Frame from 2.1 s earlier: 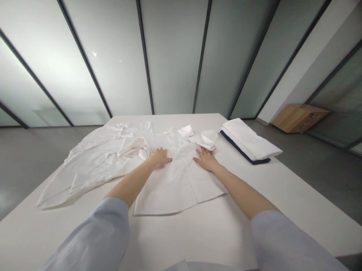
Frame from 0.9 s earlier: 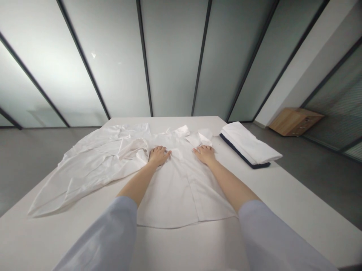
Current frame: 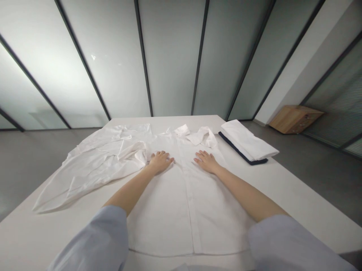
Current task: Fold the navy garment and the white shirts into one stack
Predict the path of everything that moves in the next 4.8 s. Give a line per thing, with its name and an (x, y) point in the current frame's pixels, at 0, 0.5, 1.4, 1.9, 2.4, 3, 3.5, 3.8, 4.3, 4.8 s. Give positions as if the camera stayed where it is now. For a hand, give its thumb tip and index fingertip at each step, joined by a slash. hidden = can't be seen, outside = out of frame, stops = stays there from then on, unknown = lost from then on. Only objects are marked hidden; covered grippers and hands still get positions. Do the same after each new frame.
left hand: (173, 159)/(170, 157) (170, 158)/(166, 149) (170, 158)/(169, 152) (171, 159)/(170, 153) (171, 159)/(169, 153) (176, 162)/(165, 143) (175, 159)/(167, 156) (166, 155)/(168, 150) (176, 154)/(173, 155) (167, 164)/(171, 153)
right hand: (195, 160)/(196, 154) (191, 155)/(194, 148) (194, 155)/(195, 151) (195, 150)/(196, 148) unknown

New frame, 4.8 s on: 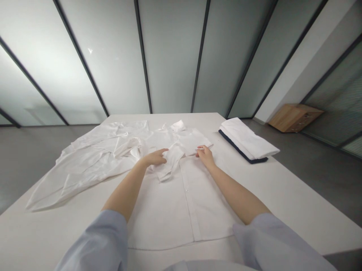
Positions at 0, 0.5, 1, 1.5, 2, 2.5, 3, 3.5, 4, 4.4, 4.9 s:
left hand: (166, 162)/(170, 151) (159, 169)/(161, 169) (160, 163)/(159, 156) (164, 161)/(165, 157) (153, 157)/(154, 150) (152, 149)/(154, 148) (169, 150)/(170, 149) (172, 157)/(176, 150) (167, 154)/(168, 144) (159, 154)/(160, 141) (144, 148)/(148, 139)
right hand: (198, 150)/(197, 149) (199, 149)/(197, 149) (195, 151)/(193, 148) (190, 155)/(190, 150) (193, 155)/(191, 151) (192, 154)/(190, 153) (183, 154)/(183, 156) (179, 142)/(178, 142) (209, 144)/(208, 144) (213, 149)/(210, 147) (219, 161)/(216, 156)

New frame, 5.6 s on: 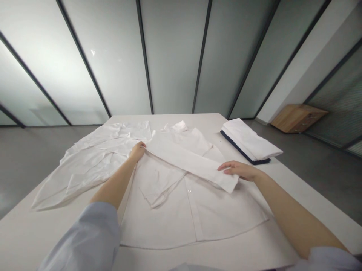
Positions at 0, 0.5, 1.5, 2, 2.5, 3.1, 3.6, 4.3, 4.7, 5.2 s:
white button-up shirt: (184, 175) (183, 175) (184, 186) (183, 187) (184, 187) (184, 196) (182, 202) stops
left hand: (142, 149)/(146, 147) (159, 150)/(159, 145) (156, 142)/(156, 143) (164, 148)/(158, 139) (165, 153)/(167, 147) (167, 149)/(166, 146) (168, 158)/(165, 151) (166, 146)/(165, 147) (162, 140)/(163, 148) (166, 148)/(165, 144)
right hand: (224, 174)/(217, 171) (211, 160)/(206, 154) (198, 159)/(197, 156) (197, 159)/(198, 156) (195, 157)/(196, 150) (191, 149)/(191, 148) (185, 157)/(186, 151) (184, 146)/(184, 146) (192, 139)/(189, 145) (184, 146)/(184, 140)

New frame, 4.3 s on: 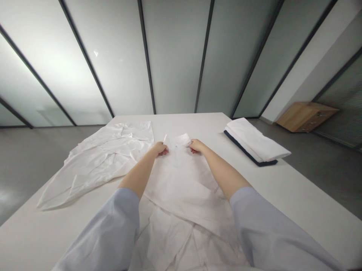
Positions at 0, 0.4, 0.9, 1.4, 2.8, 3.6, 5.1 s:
white button-up shirt: (184, 205) (185, 205) (184, 205) (184, 203) (185, 173) (184, 157) (183, 157)
left hand: (169, 147)/(168, 148) (164, 141)/(165, 149) (169, 149)/(167, 145) (175, 153)/(169, 146) (176, 153)/(174, 148) (177, 154)/(172, 149) (170, 160)/(168, 164)
right hand: (186, 147)/(187, 146) (195, 140)/(192, 145) (187, 147)/(187, 141) (182, 153)/(186, 146) (183, 161)/(187, 152) (191, 159)/(191, 153) (191, 162)/(194, 159)

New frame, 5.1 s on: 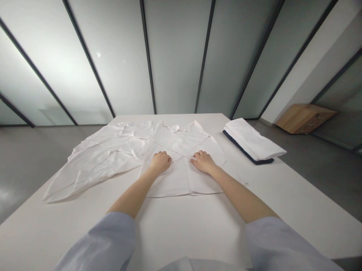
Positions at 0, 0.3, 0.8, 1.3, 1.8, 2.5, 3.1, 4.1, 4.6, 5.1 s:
white button-up shirt: (183, 155) (182, 152) (182, 152) (182, 151) (182, 148) (182, 146) (182, 145) (183, 142) (189, 154) (184, 145)
left hand: (170, 158)/(168, 162) (175, 163)/(174, 157) (174, 164)/(175, 159) (179, 163)/(175, 163) (182, 171)/(176, 157) (176, 168)/(179, 164) (168, 161)/(171, 154) (151, 156)/(156, 153) (150, 150)/(152, 149) (168, 135)/(166, 126)
right hand: (191, 159)/(194, 157) (190, 159)/(193, 155) (191, 161)/(190, 156) (187, 161)/(188, 161) (187, 164)/(187, 156) (185, 173)/(184, 161) (194, 165)/(186, 157) (223, 159)/(212, 153) (233, 148)/(228, 147) (198, 133)/(198, 126)

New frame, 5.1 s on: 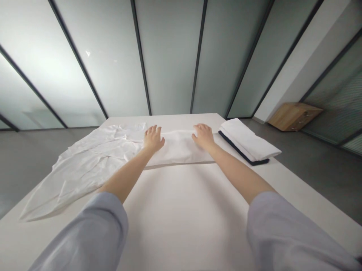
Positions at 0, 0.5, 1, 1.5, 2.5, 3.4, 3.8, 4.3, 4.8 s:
white button-up shirt: (179, 148) (181, 155) (181, 163) (181, 163) (179, 157) (179, 147) (180, 148) (180, 149) (182, 150)
left hand: (163, 138)/(160, 128) (172, 162)/(167, 154) (151, 149)/(143, 145) (145, 147)/(147, 146) (146, 144)/(143, 139) (177, 153)/(173, 152) (178, 156)/(171, 151) (165, 159)/(158, 152) (161, 163)/(155, 155)
right hand: (193, 135)/(193, 128) (190, 161)/(192, 154) (214, 149)/(217, 147) (215, 147)/(216, 143) (208, 145)/(209, 142) (181, 152)/(181, 153) (181, 155)/(183, 150) unknown

